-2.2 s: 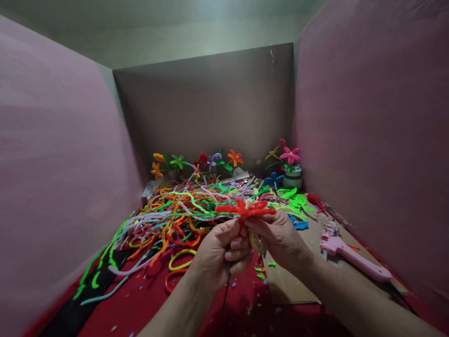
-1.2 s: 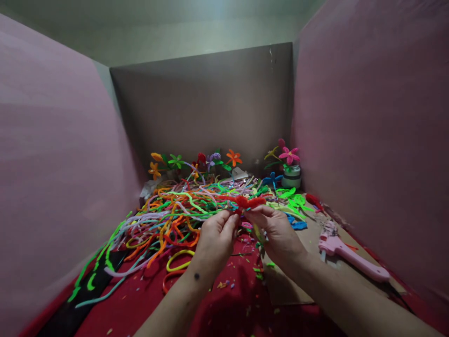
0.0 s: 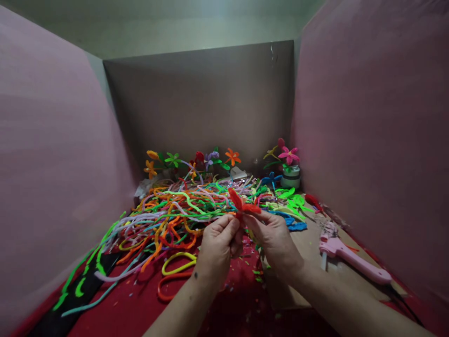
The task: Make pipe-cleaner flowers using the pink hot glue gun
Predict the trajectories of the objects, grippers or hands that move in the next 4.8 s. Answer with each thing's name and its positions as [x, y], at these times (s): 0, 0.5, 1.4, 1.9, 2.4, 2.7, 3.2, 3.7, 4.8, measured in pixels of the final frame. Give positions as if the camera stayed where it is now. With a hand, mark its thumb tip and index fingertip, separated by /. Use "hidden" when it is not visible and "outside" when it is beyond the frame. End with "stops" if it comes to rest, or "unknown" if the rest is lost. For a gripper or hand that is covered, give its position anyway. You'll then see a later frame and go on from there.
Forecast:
red pipe-cleaner flower: [243, 209] [244, 213] [244, 214] [240, 218] [243, 217] [240, 217] [242, 217] [244, 216] [248, 224]
left hand: [239, 219]/[238, 235] [243, 226]/[244, 236] [240, 227]/[245, 240] [238, 233]/[240, 247] [240, 231]/[243, 242] [236, 231]/[236, 245] [237, 231]/[238, 244] [242, 236]/[243, 246] [224, 219]/[226, 234]
right hand: [243, 218]/[240, 218] [243, 221]/[244, 226] [242, 226]/[243, 225] [240, 233]/[240, 231] [237, 234]/[236, 224] [241, 230]/[240, 230] [241, 227]/[240, 228] [243, 227]/[240, 227] [248, 232]/[255, 247]

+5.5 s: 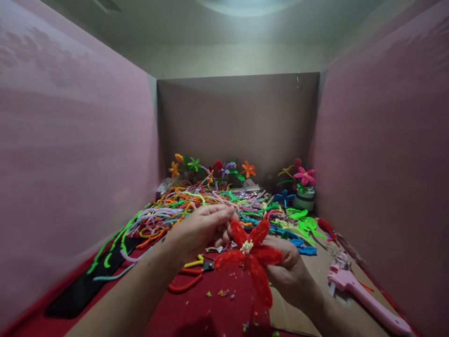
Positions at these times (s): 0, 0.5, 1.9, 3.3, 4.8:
red pipe-cleaner flower: [250, 252] [246, 261] [252, 232] [253, 231] [250, 254]
left hand: [238, 213]/[238, 226] [256, 228]/[248, 241] [239, 244]/[235, 246] [245, 267]/[259, 245] [252, 209]/[251, 227]
right hand: [250, 257]/[250, 277] [248, 267]/[256, 282] [252, 240]/[245, 233] [251, 246]/[245, 241] [251, 265]/[253, 276]

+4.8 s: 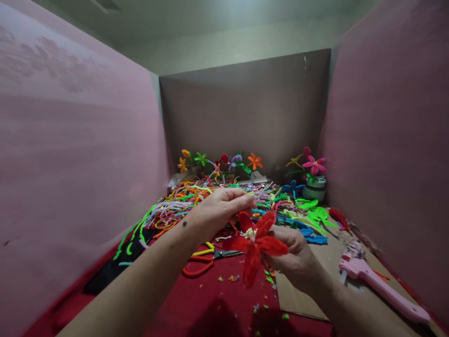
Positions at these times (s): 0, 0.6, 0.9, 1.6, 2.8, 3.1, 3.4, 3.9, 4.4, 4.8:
red pipe-cleaner flower: [254, 242] [260, 225] [262, 221] [263, 206] [261, 208] [261, 209] [256, 210] [258, 206] stops
left hand: [255, 199]/[255, 216] [243, 221]/[242, 234] [245, 213]/[250, 196] [263, 221]/[261, 219] [259, 225]/[259, 227] [261, 226]/[259, 233] [255, 220]/[253, 229] [255, 220]/[255, 226] unknown
right hand: [255, 251]/[257, 262] [262, 233]/[261, 243] [263, 228]/[260, 240] [259, 212]/[257, 203] [259, 217]/[257, 218] [258, 218]/[257, 217] [251, 221]/[251, 215] [256, 216]/[255, 220] [253, 220]/[251, 217] [258, 216]/[253, 217]

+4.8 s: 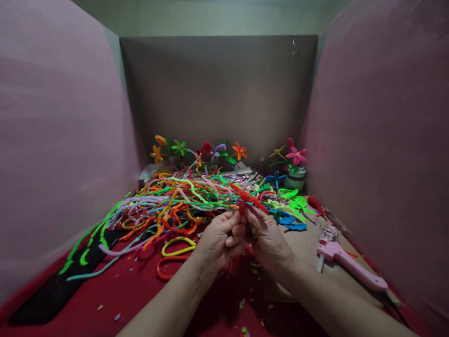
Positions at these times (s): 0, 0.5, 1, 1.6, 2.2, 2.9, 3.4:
red pipe-cleaner flower: [246, 199] [250, 201] [246, 202] [252, 203] [251, 207] [251, 213] [243, 227]
left hand: [242, 213]/[242, 221] [248, 219]/[249, 220] [241, 215]/[242, 224] [225, 202]/[230, 212] [234, 209]/[237, 222] [266, 232]/[273, 240] [236, 213]/[240, 200]
right hand: [245, 209]/[240, 210] [247, 211]/[246, 205] [245, 212]/[241, 216] [251, 212]/[249, 204] [251, 219]/[247, 222] [255, 229]/[248, 230] [248, 236]/[248, 249]

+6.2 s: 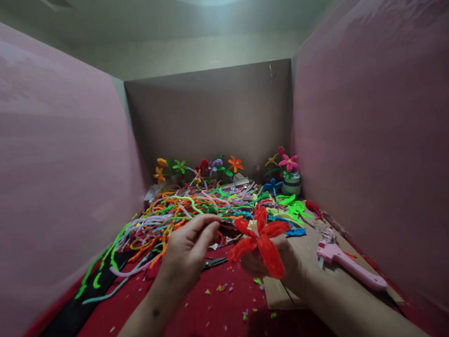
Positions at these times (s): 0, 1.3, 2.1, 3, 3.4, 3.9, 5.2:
red pipe-cleaner flower: hidden [241, 221] [242, 214] [248, 206] [246, 209] [243, 211] [244, 214]
left hand: [222, 227]/[228, 226] [220, 225]/[226, 220] [241, 238]/[242, 240] [243, 219]/[243, 227] [243, 231]/[245, 233] [237, 232]/[243, 234] [237, 229]/[240, 238]

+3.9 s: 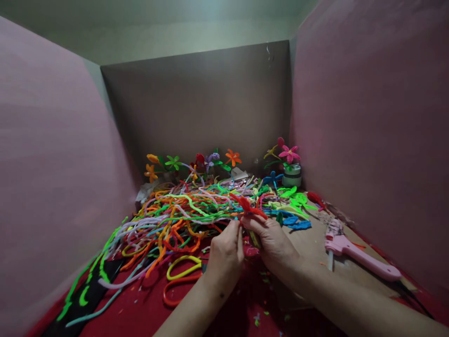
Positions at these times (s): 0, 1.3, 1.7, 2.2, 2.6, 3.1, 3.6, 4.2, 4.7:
right hand: [243, 220]/[241, 215] [243, 222]/[240, 220] [245, 225]/[245, 225] [247, 221]/[246, 217] [242, 226]/[239, 219] [243, 223]/[237, 220] [249, 222]/[250, 217] [246, 223]/[243, 222] [246, 222]/[240, 220]

